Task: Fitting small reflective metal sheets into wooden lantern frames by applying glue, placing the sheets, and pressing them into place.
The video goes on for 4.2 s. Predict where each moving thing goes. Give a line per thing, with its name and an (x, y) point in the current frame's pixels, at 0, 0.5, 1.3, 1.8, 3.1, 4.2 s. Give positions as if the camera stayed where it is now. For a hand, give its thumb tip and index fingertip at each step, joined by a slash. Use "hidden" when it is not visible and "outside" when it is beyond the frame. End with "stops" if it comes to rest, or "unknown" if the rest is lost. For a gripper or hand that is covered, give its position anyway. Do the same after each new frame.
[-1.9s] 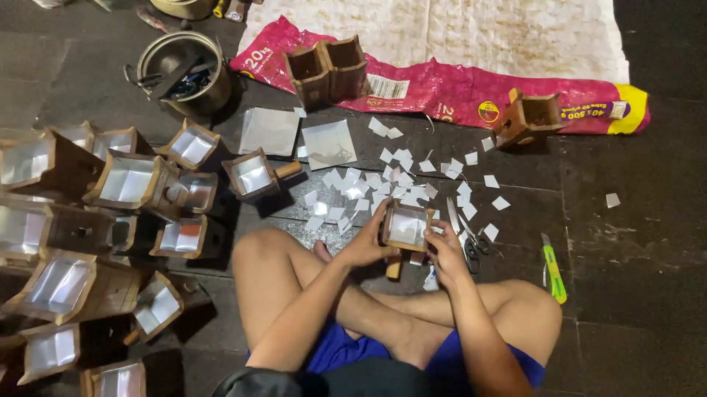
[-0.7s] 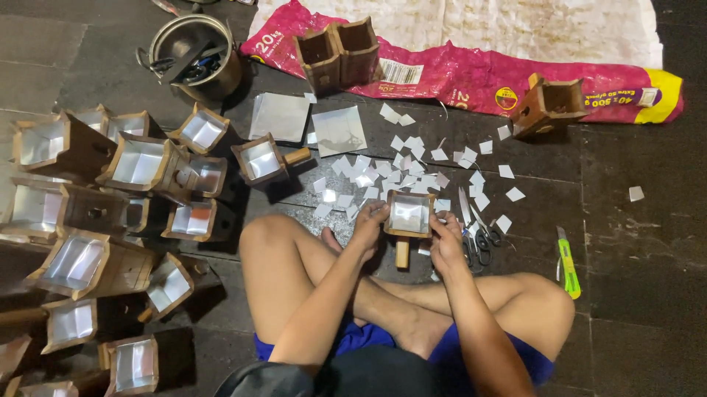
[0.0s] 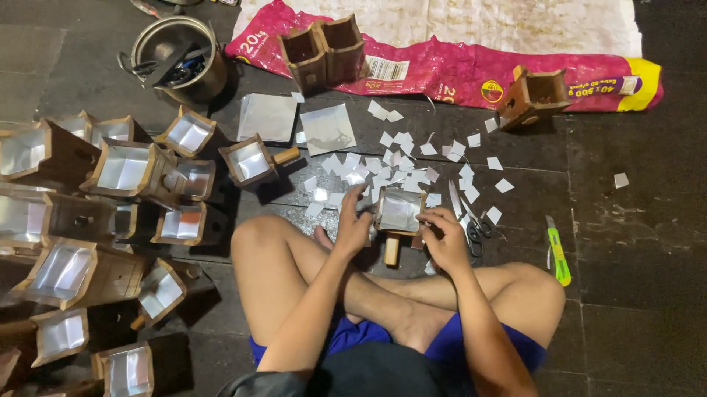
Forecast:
folded reflective metal sheet: (400, 211) (404, 213) (419, 205) (405, 204) (380, 148) (375, 177)
large black-handled scissors: (462, 221) (462, 221) (462, 221) (462, 221) (475, 226) (417, 239)
left hand: (368, 217)/(367, 182) (396, 239)/(400, 194) (411, 207)/(391, 163) (409, 213)/(391, 179) (382, 149)/(362, 124) (391, 189)/(361, 151)
right hand: (421, 227)/(416, 217) (416, 221)/(420, 224) (437, 198)/(439, 197) (421, 227)/(417, 219) (484, 253)/(499, 248) (409, 292)/(412, 264)

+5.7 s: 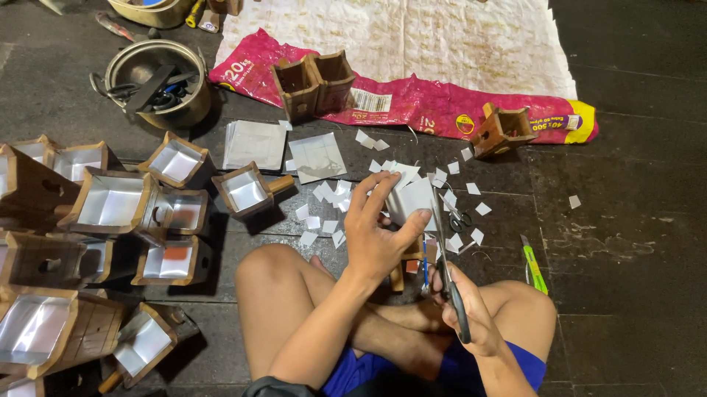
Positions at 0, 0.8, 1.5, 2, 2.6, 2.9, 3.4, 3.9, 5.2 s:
folded reflective metal sheet: (411, 202) (410, 202) (410, 203) (411, 205) (422, 210) (424, 212) (428, 217) stops
left hand: (424, 215)/(399, 177) (422, 215)/(396, 177) (421, 215)/(396, 177) (421, 213)/(395, 176) (430, 225)/(411, 184) (432, 226)/(413, 186) (435, 229)/(416, 192) (436, 232)/(418, 195) (440, 234)/(421, 195)
right hand: (444, 314)/(433, 290) (436, 312)/(434, 296) (433, 308)/(438, 300) (436, 311)/(433, 295) (438, 308)/(440, 303) (443, 311)/(435, 302) (452, 314)/(437, 300) (448, 313)/(440, 304) (453, 318)/(431, 294)

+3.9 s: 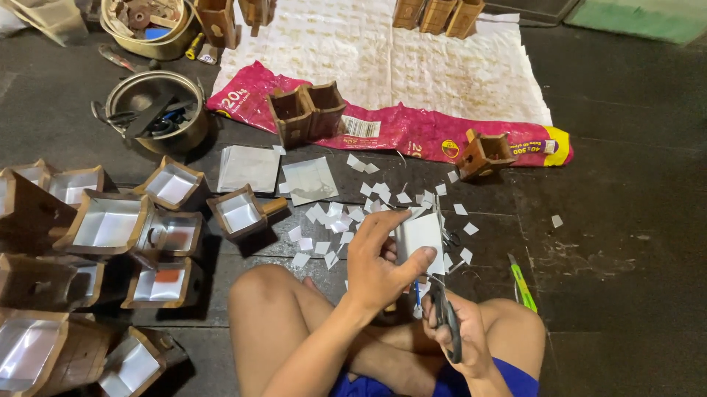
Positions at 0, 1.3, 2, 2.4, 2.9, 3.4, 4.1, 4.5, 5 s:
folded reflective metal sheet: (420, 239) (422, 240) (423, 233) (439, 231) (440, 245) (421, 235) (425, 243) stops
large black-handled scissors: (442, 277) (446, 275) (501, 268) (568, 297) (530, 309) (472, 294) (452, 298) stops
left hand: (427, 251)/(409, 216) (430, 253)/(412, 216) (424, 254)/(404, 221) (447, 265)/(456, 252) (444, 275)/(423, 217) (423, 267)/(419, 231) (422, 275)/(427, 244) stops
right hand: (441, 332)/(434, 323) (445, 336)/(425, 313) (488, 328)/(466, 296) (472, 297)/(507, 269) (461, 282)/(491, 271) (452, 341)/(450, 322) (445, 352)/(434, 332) stops

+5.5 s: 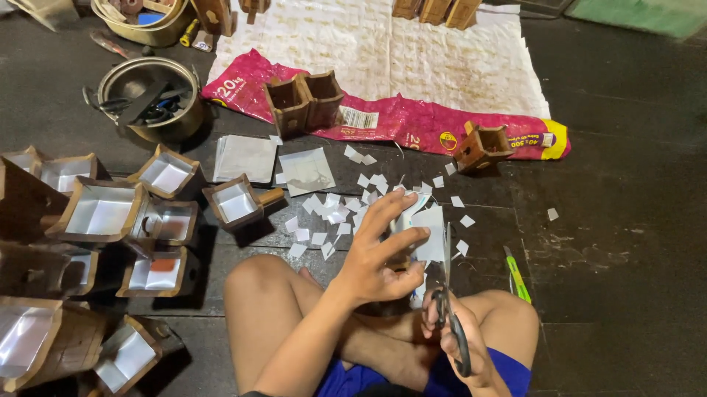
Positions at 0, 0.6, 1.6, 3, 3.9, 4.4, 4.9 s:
folded reflective metal sheet: (424, 232) (421, 233) (414, 230) (421, 236) (418, 233) (374, 211) (381, 224)
large black-handled scissors: (447, 286) (442, 284) (441, 287) (447, 281) (457, 279) (466, 263) (459, 265)
left hand: (419, 263)/(427, 234) (435, 265)/(420, 234) (430, 261)/(416, 231) (436, 271)/(422, 237) (435, 265)/(418, 233) (325, 197)/(370, 189) (339, 194)/(376, 202)
right hand: (441, 336)/(429, 322) (436, 343)/(427, 321) (435, 336)/(427, 330) (436, 324)/(433, 318) (455, 327)/(437, 330) (465, 284)/(494, 299) (473, 289)/(477, 292)

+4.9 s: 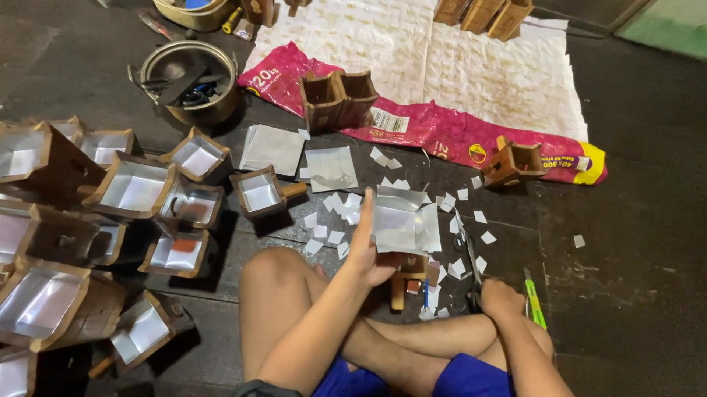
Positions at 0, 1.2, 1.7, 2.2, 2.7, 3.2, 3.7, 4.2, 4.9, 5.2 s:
wooden lantern frame with peg: (408, 266) (396, 254) (395, 253) (396, 252) (396, 254) (398, 254) (397, 253) (397, 251) (394, 253) (397, 259)
folded reflective metal sheet: (403, 221) (401, 252) (398, 253) (398, 251) (397, 255) (398, 256) (397, 254) (397, 253) (395, 255) (398, 260)
large black-handled scissors: (475, 270) (455, 230) stops
left hand: (364, 186)/(401, 198) (387, 244)/(381, 240) (385, 253)/(376, 242) (386, 256)/(375, 235) (386, 250)/(381, 233) (383, 242)/(383, 232) (384, 270)/(379, 231) (385, 269)/(379, 230) (386, 254)/(380, 232) (385, 251)/(384, 239)
right hand: (487, 296)/(491, 299) (407, 280)/(408, 231) (407, 274)/(402, 234) (403, 272)/(402, 235) (403, 278)/(399, 236) (399, 282)/(392, 238) (399, 279)/(392, 235) (399, 277)/(391, 233) (398, 277)/(386, 234) (398, 283)/(388, 240)

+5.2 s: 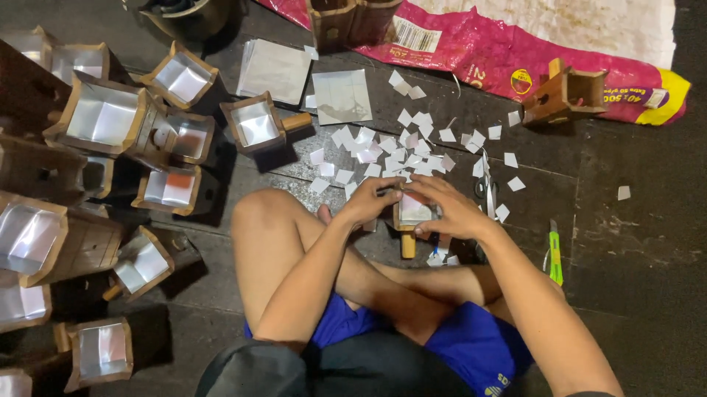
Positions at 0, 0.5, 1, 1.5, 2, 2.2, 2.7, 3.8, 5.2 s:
right hand: (414, 232)/(407, 184) (414, 227)/(410, 182) (442, 198)/(447, 190) (439, 197)/(443, 193) (439, 209)/(440, 204) (438, 215)/(440, 210) (438, 215)/(441, 216) (442, 203)/(446, 207) (432, 210)/(442, 208)

